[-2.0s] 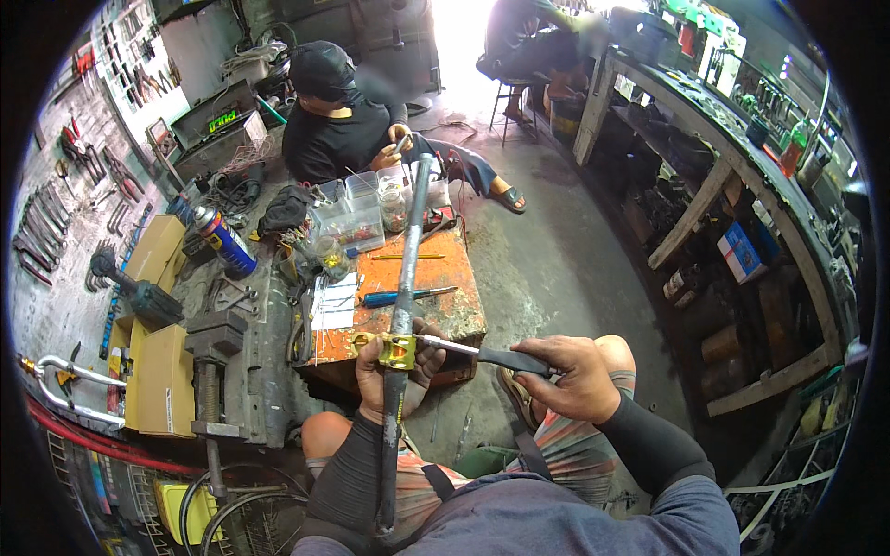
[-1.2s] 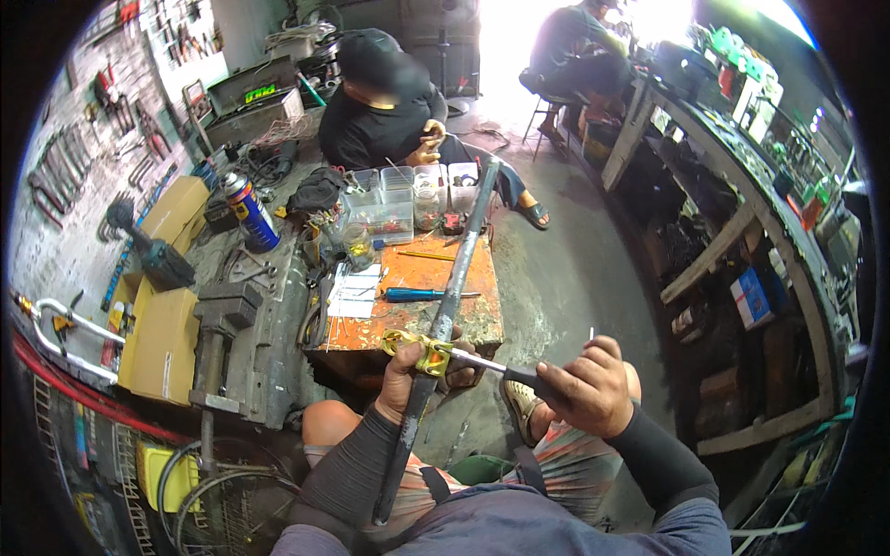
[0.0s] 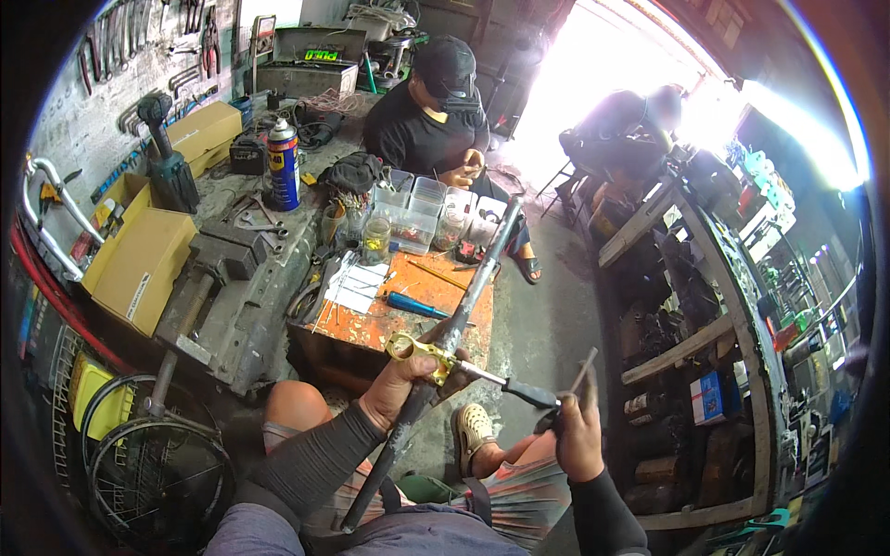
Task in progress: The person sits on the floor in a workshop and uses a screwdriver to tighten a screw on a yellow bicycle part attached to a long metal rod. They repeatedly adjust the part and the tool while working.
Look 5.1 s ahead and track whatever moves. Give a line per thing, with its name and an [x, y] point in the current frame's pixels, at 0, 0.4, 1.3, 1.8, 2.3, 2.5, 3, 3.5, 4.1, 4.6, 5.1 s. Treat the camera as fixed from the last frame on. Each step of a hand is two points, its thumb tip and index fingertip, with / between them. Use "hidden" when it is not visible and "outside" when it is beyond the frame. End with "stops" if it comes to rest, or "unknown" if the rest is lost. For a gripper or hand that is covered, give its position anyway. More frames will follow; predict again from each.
metal handlebar with gold stem: [438, 361] [441, 358] [442, 356] [448, 350] [443, 338] [432, 345] [430, 355] [420, 343] [426, 348] [427, 351] [420, 347]
black-grip T-handle driver: [523, 391] [529, 394] [524, 391] [535, 383] [527, 366] [525, 371] [520, 381] [531, 383] [500, 394] [496, 399] [509, 396]
left hand: [432, 360]/[456, 337] [431, 354]/[460, 339] [434, 364]/[458, 332] [440, 353]/[470, 336] [430, 334]/[448, 331] [423, 341]/[448, 329] [422, 350]/[447, 327] [407, 330]/[435, 326] [409, 334]/[440, 334] [418, 342]/[441, 335] [402, 331]/[436, 326]
right hand: [556, 408]/[566, 379] [568, 404]/[572, 388] [567, 390]/[557, 387] [574, 395]/[583, 375] [570, 405]/[569, 375] [552, 410]/[565, 382] [574, 390]/[556, 388] [542, 409]/[543, 385] [514, 418]/[520, 388] [512, 423]/[516, 399] [526, 418]/[529, 394]

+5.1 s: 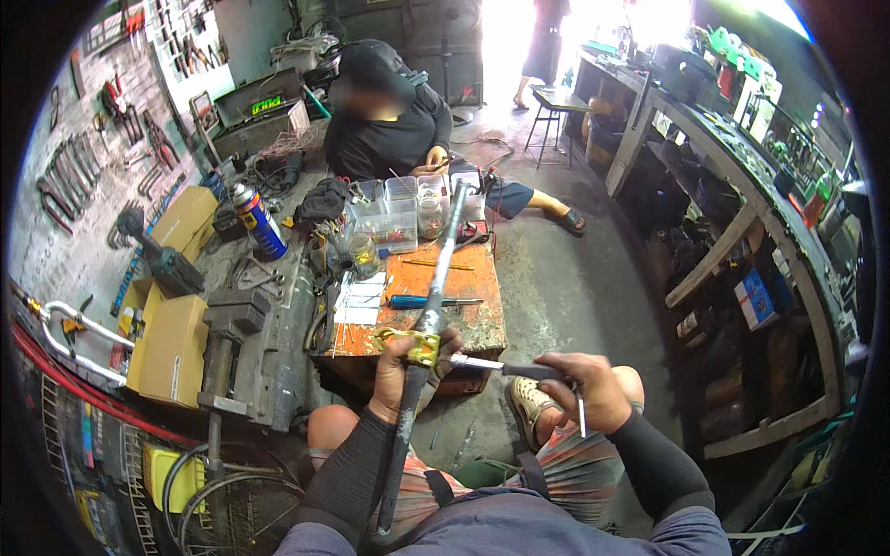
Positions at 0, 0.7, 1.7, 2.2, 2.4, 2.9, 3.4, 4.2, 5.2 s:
metal handlebar with gold stem: [424, 346] [411, 347] [425, 339] [427, 342] [432, 345] [421, 358] [279, 377] [438, 315] [651, 259]
black-grip T-handle driver: [520, 370] [499, 376] [508, 365] [507, 369] [510, 381] [502, 392] [448, 320] hidden [436, 321]
left hand: [401, 337]/[435, 322] [384, 334]/[433, 318] [409, 330]/[440, 320] [411, 335]/[441, 325] [414, 344]/[451, 324] [399, 355]/[439, 326] [250, 367]/[294, 342] [435, 313]/[419, 279] [62, 312]/[45, 318]
right hand: [543, 387]/[542, 362] [524, 398]/[521, 367] [557, 380]/[553, 356] [536, 381]/[537, 363] [537, 388]/[541, 374] [520, 399]/[513, 397] [471, 337]/[462, 319] [437, 362]/[432, 310] [659, 281]/[646, 285]

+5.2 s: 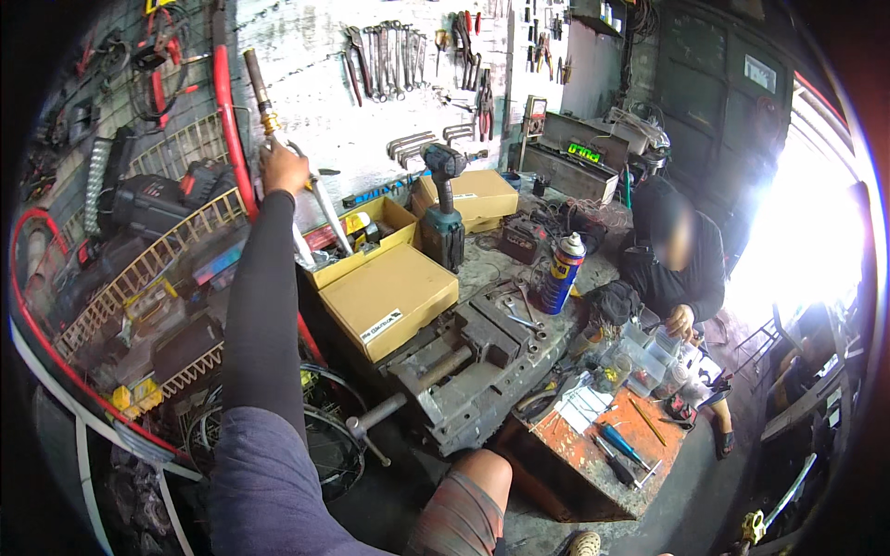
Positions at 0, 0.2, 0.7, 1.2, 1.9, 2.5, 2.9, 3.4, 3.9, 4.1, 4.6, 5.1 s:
metal handlebar with gold stem: [758, 525] [760, 534] hidden hidden outside outside [680, 546] [675, 544] outside outside outside outside
silver bicycle fork: [289, 167] [285, 158] [316, 96] [660, 173] outside [630, 551] [632, 540] outside outside outside outside outside
left hand: [302, 155]/[277, 140] [282, 147]/[268, 144] [302, 88]/[291, 71] [673, 129]/[658, 113] [664, 534]/[672, 520] [610, 536]/[619, 522] [608, 520]/[610, 514] [645, 518]/[648, 500] [645, 515]/[648, 501] [630, 531]/[628, 517] [608, 533]/[619, 513] [606, 530]/[604, 511]

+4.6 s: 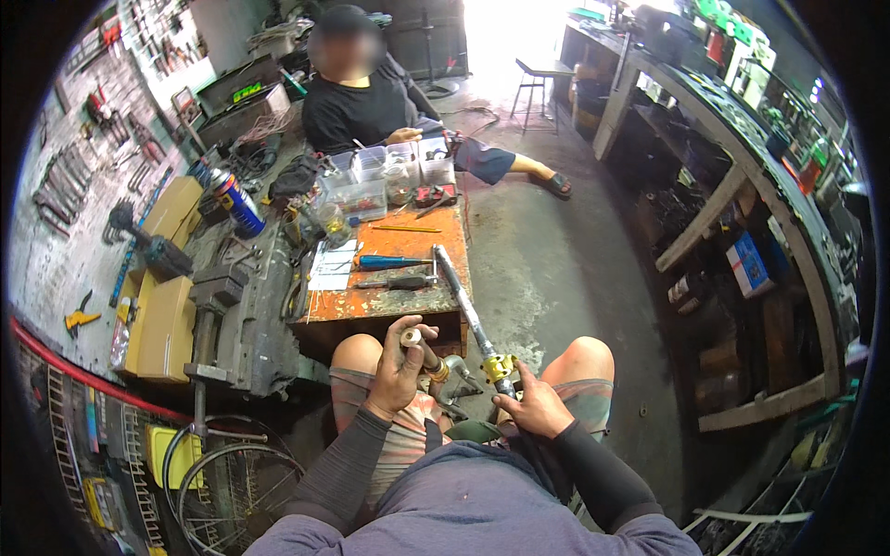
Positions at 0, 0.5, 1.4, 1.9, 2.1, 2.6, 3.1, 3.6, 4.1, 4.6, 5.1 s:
metal handlebar with gold stem: [501, 370] [491, 350] [500, 370] stops
silver bicycle fork: [439, 370] [427, 370] [414, 353] [413, 353] [420, 353] [420, 341] [449, 369] [446, 375] [451, 375] stops
small hex key: hidden hidden hidden [363, 251] [367, 250] [405, 293] hidden hidden hidden hidden hidden
left hand: [421, 343]/[422, 319] [425, 341]/[405, 328] [434, 353]/[422, 327] [431, 352]/[424, 331] [436, 353]/[428, 328] [428, 338]/[429, 316] [446, 334]/[442, 312] [433, 332]/[432, 319] [438, 336]/[439, 323] [446, 336]/[445, 328] [446, 338]/[443, 330]
right hand: [496, 400]/[522, 361] [458, 345]/[467, 309] [410, 284]/[408, 273] [396, 239]/[393, 234] [376, 248]/[373, 245] [416, 298]/[409, 288] [450, 336]/[444, 324] [442, 337]/[427, 324] [436, 345]/[426, 319] [450, 338]/[448, 322] [455, 344]/[442, 324]

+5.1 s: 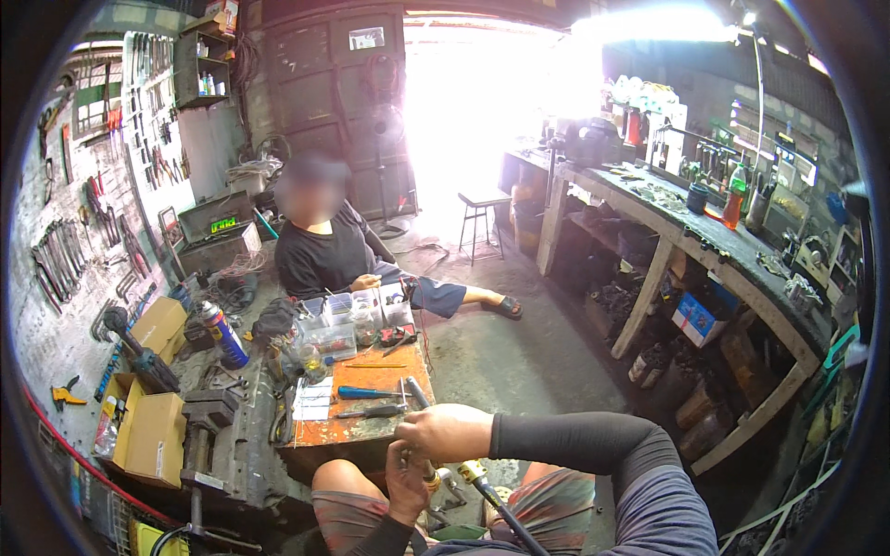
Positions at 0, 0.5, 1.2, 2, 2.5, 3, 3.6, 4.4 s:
silver bicycle fork: [431, 480] [435, 480] [436, 483] [433, 480] [435, 483] [432, 480] [437, 457] [440, 457]
left hand: [420, 451]/[416, 445] [425, 448]/[421, 444] [426, 458]/[422, 449] [426, 453]/[420, 445] [428, 455]/[422, 445] [424, 454]/[422, 448] [449, 452]/[442, 441] [455, 450]/[450, 438]
right hand: [428, 453]/[414, 439] [421, 459]/[416, 440] [423, 463]/[415, 448] [433, 458]/[425, 444] [421, 469]/[414, 449] [429, 458]/[426, 443] [440, 452]/[434, 446] [437, 446]/[426, 444]

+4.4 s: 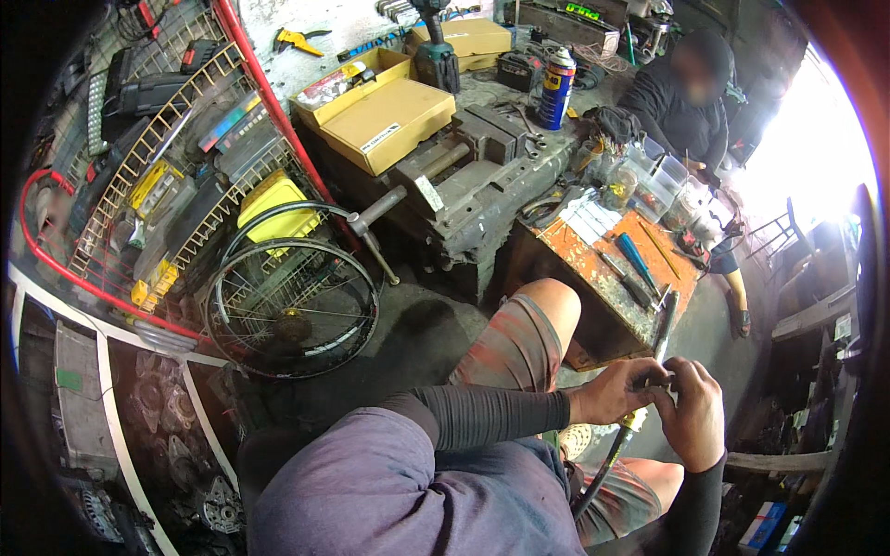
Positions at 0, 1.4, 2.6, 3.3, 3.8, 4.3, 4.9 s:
silver bicycle fork: [642, 386] [619, 392] [609, 411] [613, 406] [614, 405] [612, 378] [613, 399]
left hand: [658, 398]/[665, 383] [637, 397]/[648, 383] [638, 383]/[634, 376] [638, 389]/[638, 377] [640, 388]/[634, 387] [634, 392]/[635, 383] [638, 389]/[643, 380]
right hand: [667, 386]/[664, 374] [658, 402]/[649, 375] [636, 394]/[647, 375] [636, 400]/[644, 381] [637, 403]/[642, 382] [642, 394]/[647, 376] [680, 387]/[683, 373]

